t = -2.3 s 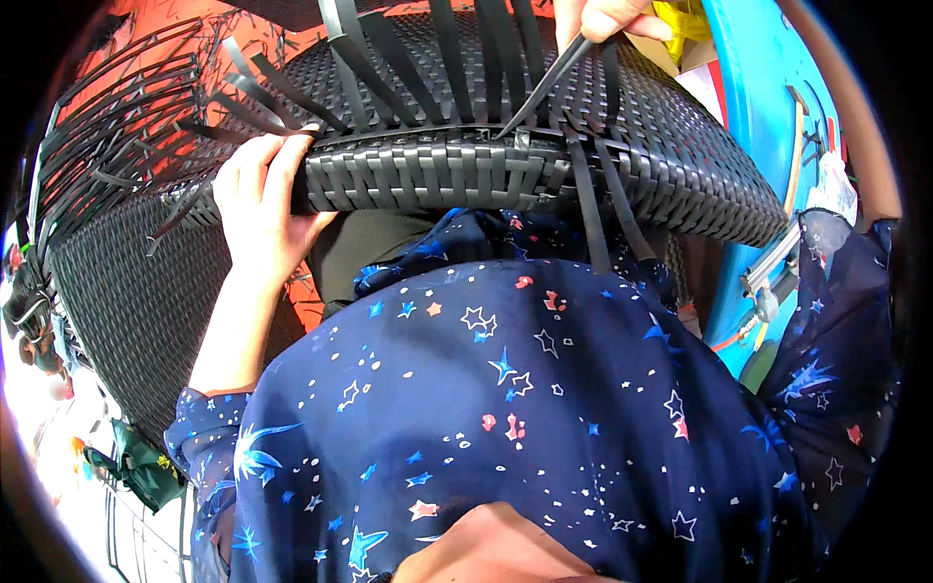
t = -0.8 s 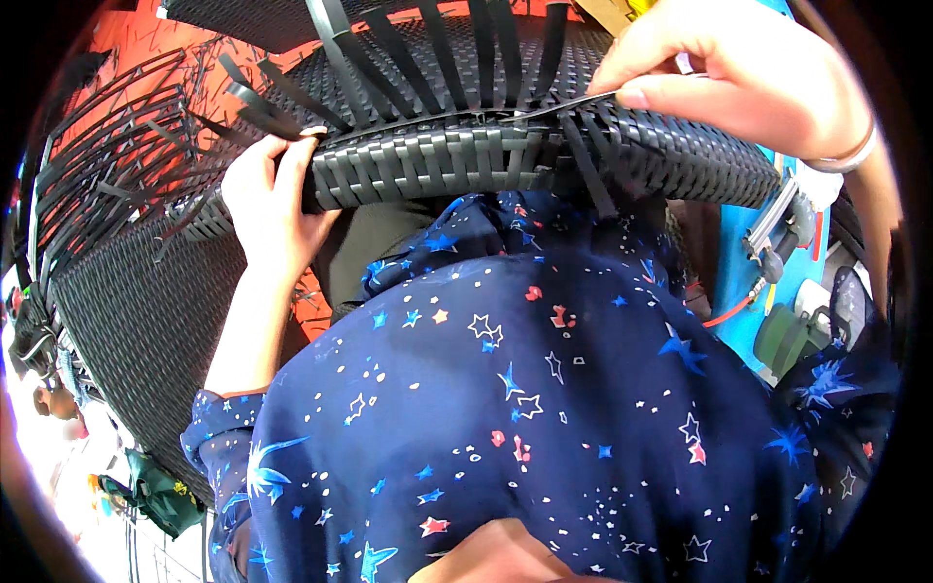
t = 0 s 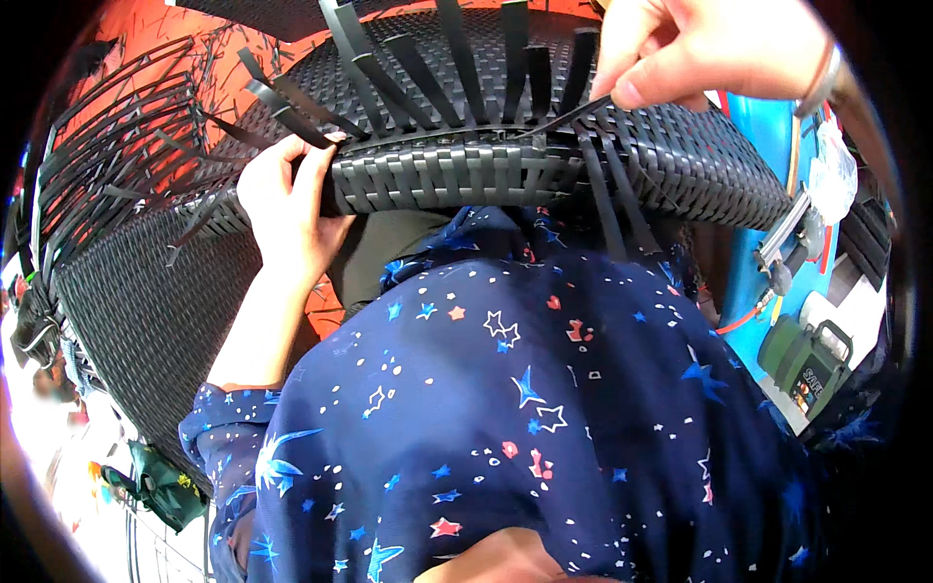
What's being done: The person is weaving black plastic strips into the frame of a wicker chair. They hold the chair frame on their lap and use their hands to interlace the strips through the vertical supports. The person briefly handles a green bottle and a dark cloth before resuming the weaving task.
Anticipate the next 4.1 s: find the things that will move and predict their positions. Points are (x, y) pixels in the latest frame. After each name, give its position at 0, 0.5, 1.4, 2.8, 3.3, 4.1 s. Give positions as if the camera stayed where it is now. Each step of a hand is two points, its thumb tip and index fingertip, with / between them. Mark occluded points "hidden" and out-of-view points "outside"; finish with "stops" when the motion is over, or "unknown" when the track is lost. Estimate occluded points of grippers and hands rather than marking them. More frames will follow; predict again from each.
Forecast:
black wicker chair frame: (488, 128) (480, 131) (506, 127) (497, 126) (485, 127) (465, 128)
flat metal weaving tool: (595, 105) (591, 147) (616, 133) (601, 123) (592, 158) (572, 175)
right hand: (638, 101)/(637, 114) (642, 167)/(628, 147) (653, 139)/(636, 122) (644, 118)/(628, 110) (624, 184)/(611, 166) (604, 213)/(591, 181)

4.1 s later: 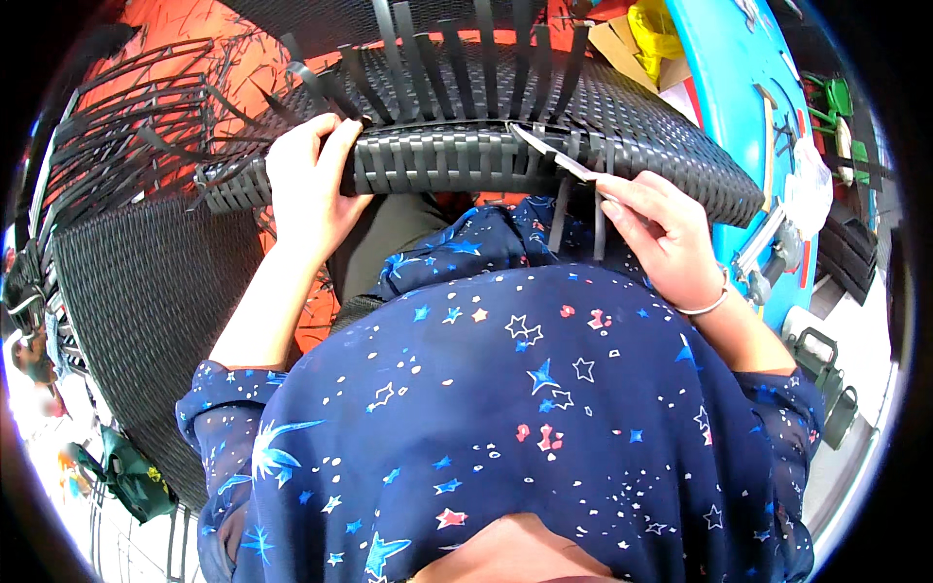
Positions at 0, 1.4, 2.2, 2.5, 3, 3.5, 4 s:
black wicker chair frame: (474, 125) (468, 120) (482, 117) (496, 123) (506, 126) (506, 135) (459, 131)
flat metal weaving tool: (580, 171) (592, 128) (590, 133) (608, 153) (597, 130) (598, 110) (616, 97)
left hand: (362, 179)/(359, 122) (371, 184)/(352, 117) (478, 205)/(485, 129) (472, 193)/(483, 127) (439, 189)/(494, 115) (449, 187)/(498, 115) (476, 162)/(506, 116)
right hand: (612, 208)/(600, 176) (633, 153)/(619, 130) (662, 151)/(619, 121) (674, 169)/(642, 144) (651, 133)/(630, 123) (634, 111)/(615, 104) (661, 85)/(640, 86)

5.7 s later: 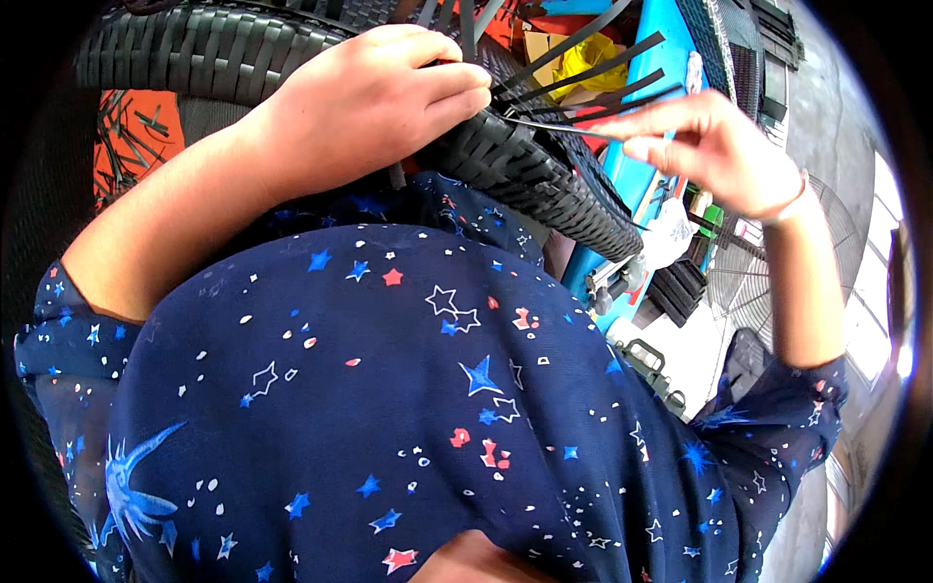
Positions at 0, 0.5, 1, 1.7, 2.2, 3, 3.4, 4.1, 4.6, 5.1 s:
black wicker chair frame: (423, 80) (422, 84) (407, 66) (406, 63) (390, 55) (426, 55) (413, 53) (400, 32) (386, 38) (416, 34)
flat metal weaving tool: (586, 131) (579, 158) (557, 161) (578, 158) (557, 159) (585, 153) (557, 158) (572, 158) (559, 159) (539, 156)
left hand: (433, 117)/(474, 88) (430, 124)/(479, 95) (424, 108)/(475, 82) (432, 118)/(482, 87) (426, 100)/(477, 76) (430, 108)/(488, 78) (417, 109)/(482, 76) (419, 95)/(476, 67) (424, 103)/(482, 75) (399, 113)/(480, 75)
right hand: (627, 153)/(601, 131) (613, 188)/(591, 164) (583, 209)/(567, 173) (619, 201)/(595, 172) (581, 210)/(571, 170) (618, 190)/(595, 153) (568, 196)/(561, 163) (595, 206)/(582, 165) (577, 203)/(568, 161) (551, 211)/(553, 173)

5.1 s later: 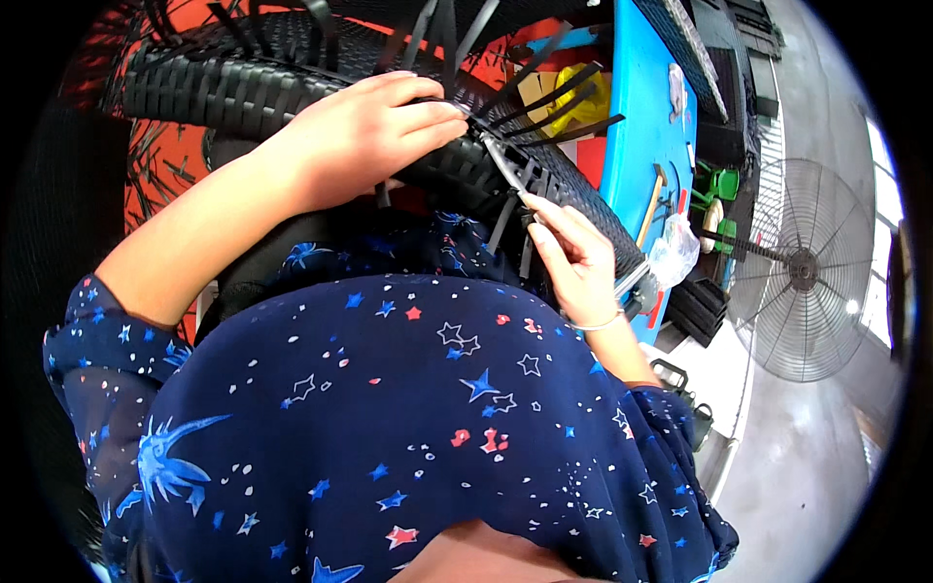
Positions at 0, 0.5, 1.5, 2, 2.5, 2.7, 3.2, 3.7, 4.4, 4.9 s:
black wicker chair frame: (401, 95) (421, 103) (414, 125) (418, 143) (423, 131) (417, 124) (403, 108) (390, 115) (387, 113) (404, 118)
flat metal weaving tool: (516, 184) (545, 162) (569, 141) (561, 169) (542, 185) (525, 178) (527, 169) (510, 160) (519, 138) (532, 135)
left hand: (396, 161)/(454, 122) (361, 158)/(423, 107) (188, 120)/(254, 36) (190, 145)/(262, 66) (217, 127)/(277, 65) (216, 121)/(275, 54) (165, 97)/(202, 34) (132, 149)/(152, 71) (242, 139)/(298, 63) (247, 150)/(306, 68)
right hand: (534, 231)/(530, 196) (586, 200)/(569, 174) (609, 149)/(576, 140) (601, 176)/(574, 163) (570, 211)/(553, 192) (553, 210)/(537, 184) (528, 198)/(536, 165) (522, 194)/(518, 159) (570, 162)/(543, 136) (570, 146)/(550, 134)

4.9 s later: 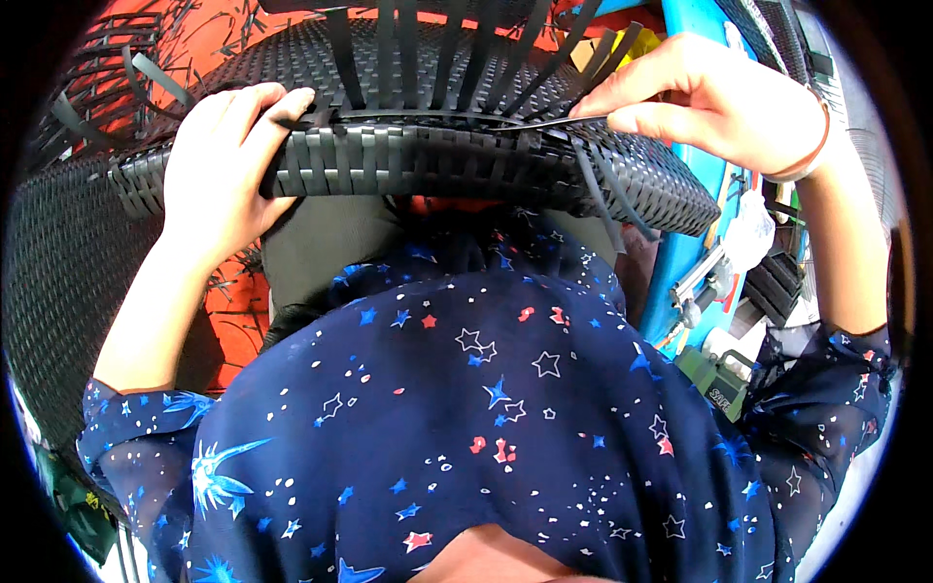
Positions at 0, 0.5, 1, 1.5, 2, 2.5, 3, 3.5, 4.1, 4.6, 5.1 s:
black wicker chair frame: (430, 117) (425, 128) (425, 114) (442, 119) (448, 118) (451, 120) (445, 123) (448, 119) (436, 117) (432, 113) (424, 112)
flat metal weaving tool: (571, 120) (586, 135) (570, 162) (562, 143) (573, 129) (554, 145) (543, 171) (552, 183) (487, 242) (553, 151) (553, 150)
left hand: (274, 178)/(306, 89) (287, 184)/(319, 109) (289, 169)/(313, 104) (283, 165)/(317, 88) (285, 169)/(316, 95) (287, 167)/(319, 96) (280, 164)/(308, 97) (287, 164)/(316, 91) (285, 165)/(315, 88) (283, 162)/(313, 88) (286, 157)/(311, 87)
right hand: (617, 130)/(594, 116) (619, 147)/(603, 130) (598, 184)/(579, 163) (600, 160)/(572, 143) (615, 148)/(582, 135) (591, 160)/(570, 143) (571, 202)/(550, 172) (575, 221)/(560, 187) (546, 268)/(506, 243) (595, 176)/(580, 150) (590, 168)/(575, 141)

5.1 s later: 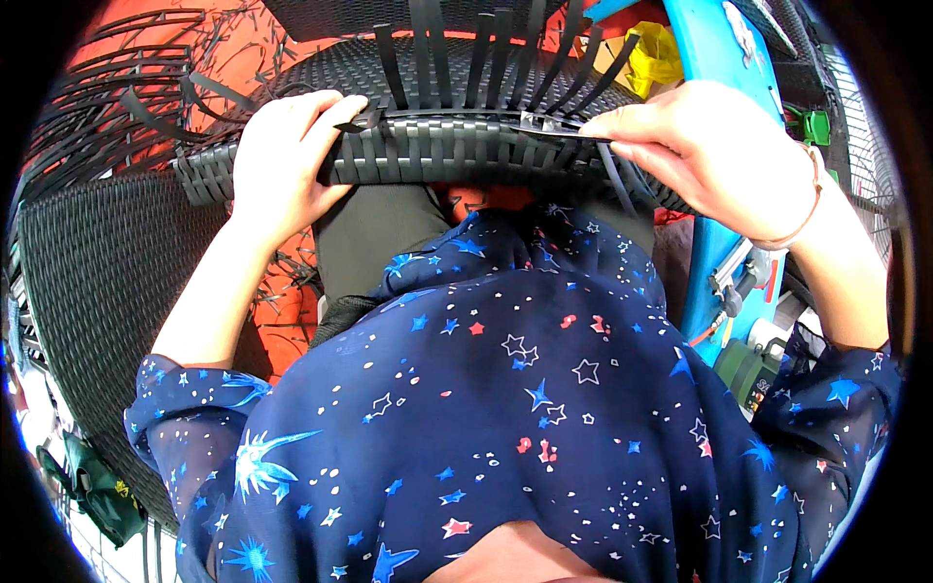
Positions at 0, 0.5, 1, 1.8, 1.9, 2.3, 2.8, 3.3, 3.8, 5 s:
black wicker chair frame: (466, 117) (457, 119) (432, 119) (455, 117) (478, 107) (471, 115) (464, 110) (476, 110) (463, 106) (459, 109)
flat metal weaving tool: (590, 137) (577, 117) (558, 141) (581, 110) (597, 95) (605, 93) (597, 125) (600, 91) (606, 90) (594, 117)
left hand: (337, 165)/(359, 97) (339, 169)/(360, 103) (336, 173)/(357, 103) (350, 159)/(377, 89) (362, 153)/(391, 84) (385, 161)/(414, 89) (379, 144)/(401, 80) (375, 147)/(398, 81) (366, 144)/(388, 80) (358, 153)/(383, 88)
right hand: (625, 150)/(609, 128) (606, 123)/(588, 108) (584, 164)/(554, 138) (624, 104)/(599, 86) (619, 94)/(603, 85) (621, 92)/(619, 93) (619, 143)/(599, 127) (624, 91)/(610, 90) (629, 92)/(601, 88) (618, 129)/(592, 116)

